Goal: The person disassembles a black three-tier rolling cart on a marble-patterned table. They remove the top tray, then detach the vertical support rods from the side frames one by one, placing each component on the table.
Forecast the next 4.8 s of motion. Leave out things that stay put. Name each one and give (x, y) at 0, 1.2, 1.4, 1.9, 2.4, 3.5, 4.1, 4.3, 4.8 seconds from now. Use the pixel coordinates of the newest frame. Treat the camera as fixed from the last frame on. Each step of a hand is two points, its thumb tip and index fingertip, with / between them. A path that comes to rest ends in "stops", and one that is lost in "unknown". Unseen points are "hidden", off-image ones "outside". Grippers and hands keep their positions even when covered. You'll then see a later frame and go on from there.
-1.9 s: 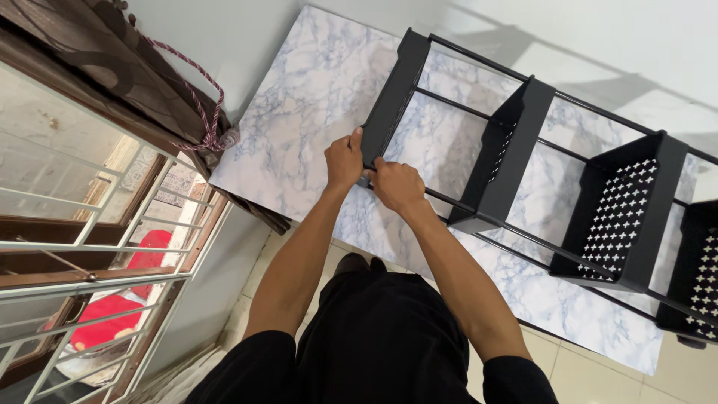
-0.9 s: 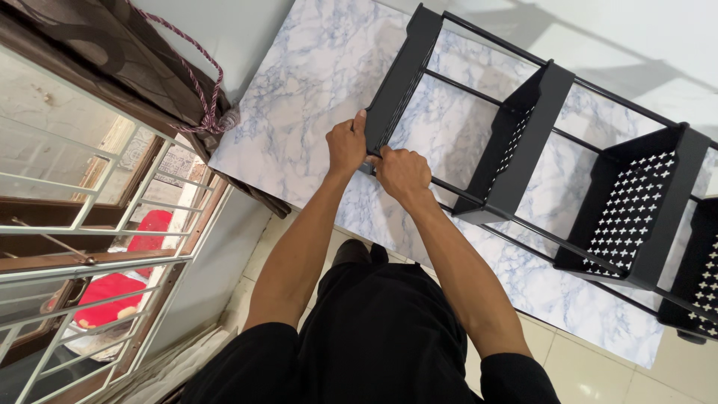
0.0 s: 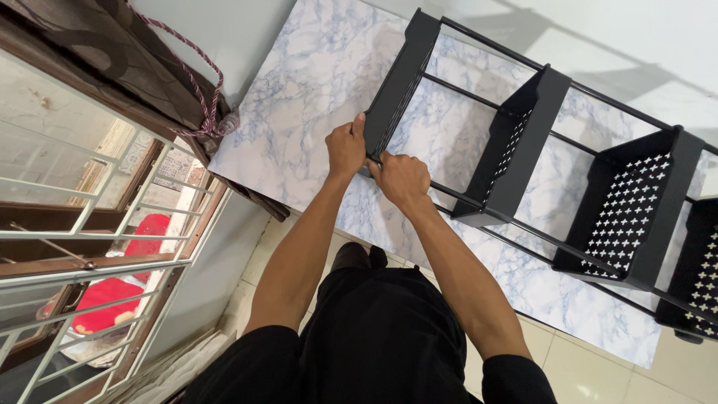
black plastic perforated tray: (401, 84) (399, 87) (399, 85) (398, 88) (400, 87) (397, 90) (390, 89) (390, 89) (379, 88)
left hand: (361, 112)/(358, 140) (364, 111)/(360, 137) (365, 112)/(360, 138) (363, 112)/(360, 137) (365, 113)/(362, 139) (358, 125)/(349, 147) (359, 162)/(355, 154) (359, 163)/(355, 155) (356, 148)/(347, 137)
right hand: (366, 165)/(386, 166) (426, 185)/(433, 177) (421, 191)/(428, 183) (370, 160)/(383, 155) (369, 160)/(385, 158) (443, 213)/(470, 219) (454, 208)/(488, 214) (453, 208)/(490, 215) (463, 192)/(501, 200)

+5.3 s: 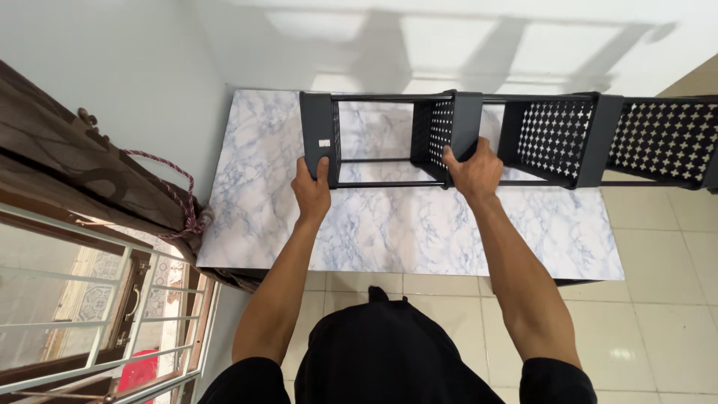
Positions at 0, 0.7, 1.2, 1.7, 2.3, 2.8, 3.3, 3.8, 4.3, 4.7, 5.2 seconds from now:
black plastic perforated tray: (320, 137) (319, 132) (330, 129) (334, 126) (329, 120) (329, 119) (331, 114) (335, 121) (333, 123) (323, 122) (326, 121)
black tiered rolling cart frame: (525, 140) (531, 140) (538, 126) (538, 123) (522, 117) (521, 116) (525, 113) (535, 117) (536, 113) (530, 112) (535, 109)
left hand: (324, 158)/(318, 159) (321, 126)/(313, 137) (324, 109)/(315, 107) (320, 108)/(319, 112) (317, 109)/(318, 112) (318, 106)/(318, 113) (317, 103)/(314, 106) (321, 108)/(319, 111) (305, 118)/(309, 108) (332, 169)/(325, 162) (334, 172)/(332, 162)
right hand: (446, 148)/(477, 141) (446, 123)/(480, 127) (447, 103)/(484, 110) (377, 127)/(381, 112) (341, 147)/(350, 138) (340, 147)/(352, 141) (350, 141)/(352, 127) (393, 148)/(394, 138) (430, 170)/(446, 162) (440, 162)/(472, 146) (444, 157)/(472, 141)

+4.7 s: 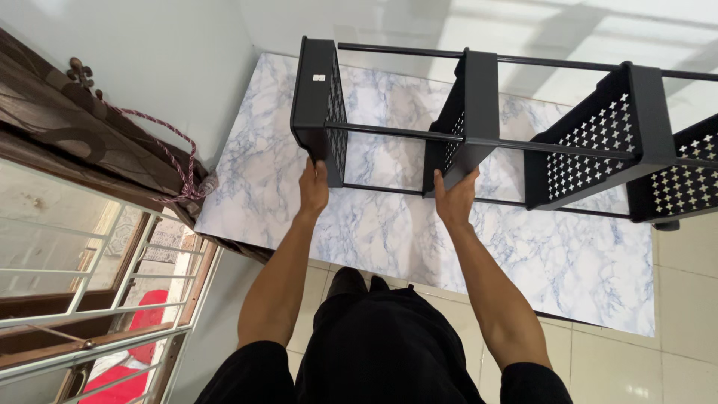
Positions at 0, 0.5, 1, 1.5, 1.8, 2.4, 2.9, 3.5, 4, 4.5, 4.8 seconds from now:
black plastic perforated tray: (320, 110) (323, 109) (328, 105) (326, 122) (330, 126) (337, 139) (336, 138) (339, 140) (342, 134) stops
black tiered rolling cart frame: (544, 135) (550, 132) (552, 142) (543, 165) (540, 172) (537, 171) (534, 171) (545, 173) (554, 165) (550, 165) (547, 164)
left hand: (321, 161)/(316, 153) (323, 165)/(324, 153) (321, 142)/(323, 140) (315, 140)/(317, 145) (319, 136)/(317, 145) (328, 144)/(326, 153) (329, 141)/(326, 150) (335, 139)/(326, 136) (326, 163)/(320, 143) (325, 164)/(320, 169) (328, 165)/(325, 176)
right hand: (436, 174)/(474, 161) (441, 168)/(475, 157) (444, 151)/(479, 148) (437, 151)/(473, 149) (440, 152)/(476, 150) (445, 144)/(469, 155) (443, 143)/(467, 151) (406, 160)/(417, 148) (355, 189)/(366, 196) (352, 199)/(355, 192) (342, 202)/(349, 195)

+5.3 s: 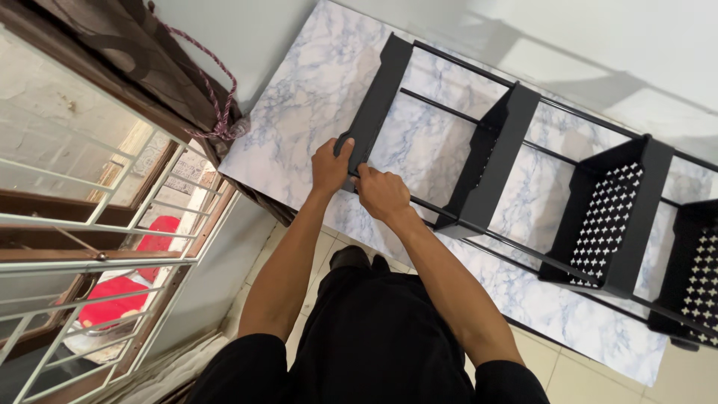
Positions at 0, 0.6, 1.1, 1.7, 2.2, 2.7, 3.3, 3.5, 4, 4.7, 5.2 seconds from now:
black plastic perforated tray: (376, 109) (378, 108) (377, 108) (377, 108) (376, 107) (374, 108) (343, 99) (329, 93) (296, 69) (306, 80) (301, 47)
left hand: (351, 140)/(346, 153) (353, 141)/(346, 154) (352, 141)/(346, 154) (351, 140)/(347, 154) (353, 140)/(347, 154) (350, 141)/(345, 154) (340, 143)/(331, 149) (335, 149)/(323, 153) (261, 139)/(256, 136) (213, 95)/(203, 57) (230, 104)/(229, 69)
right hand: (354, 182)/(365, 179) (354, 182)/(368, 180) (353, 183)/(369, 183) (352, 183)/(370, 184) (353, 186)/(369, 185) (352, 185)/(373, 190) (355, 130)/(370, 127) (337, 116)/(377, 99) (323, 105)/(373, 96) (367, 109)/(383, 87) (331, 103)/(341, 89)

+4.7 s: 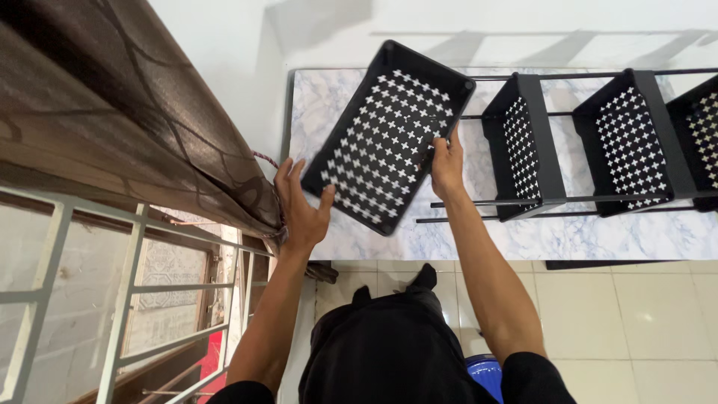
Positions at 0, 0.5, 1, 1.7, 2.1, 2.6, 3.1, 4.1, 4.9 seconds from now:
black plastic perforated tray: (388, 139) (369, 117) (406, 109) (422, 106) (405, 108) (396, 112) (390, 136) (388, 133) (335, 145)
left hand: (331, 187)/(306, 161) (326, 190)/(316, 163) (350, 187)/(333, 155) (381, 192)/(358, 142) (358, 185)/(345, 145) (345, 180)/(347, 168) (358, 200)/(378, 209) (342, 196)/(347, 183) (297, 183)/(296, 180)
right hand: (436, 140)/(439, 117) (411, 148)/(409, 134) (428, 158)/(423, 153) (431, 161)/(425, 158) (441, 158)/(435, 147) (414, 155)/(436, 137) (420, 150)/(436, 137) (430, 156)/(420, 132) (367, 186)/(366, 183)

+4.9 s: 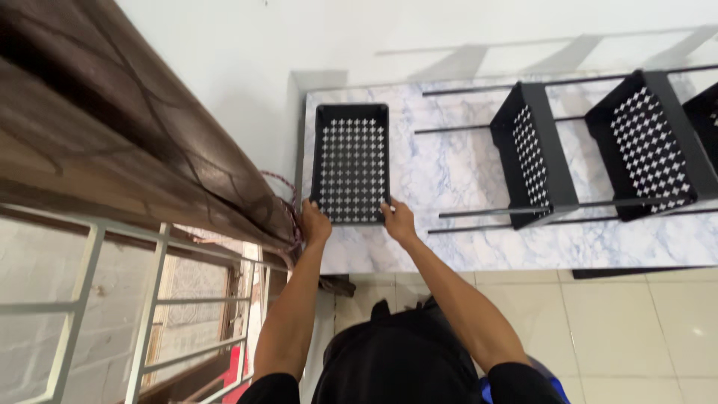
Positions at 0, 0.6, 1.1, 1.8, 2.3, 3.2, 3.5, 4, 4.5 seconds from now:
black tiered rolling cart frame: (611, 148) (611, 148) (611, 148) (611, 148) (611, 148) (638, 136) (648, 132) stops
left hand: (314, 203)/(314, 200) (316, 202)/(313, 200) (323, 202)/(310, 195) (356, 199)/(337, 188) (479, 204)/(478, 202) (535, 206)/(539, 200) (543, 202)/(545, 194) (546, 203)/(540, 198) (541, 201)/(533, 204)
right hand: (382, 205)/(381, 202) (370, 205)/(375, 189) (366, 212)/(378, 190) (439, 218)/(440, 222) (531, 220)/(584, 220) (563, 201)/(603, 190) (564, 199)/(599, 201) (570, 193)/(559, 190) (558, 192)/(555, 189)

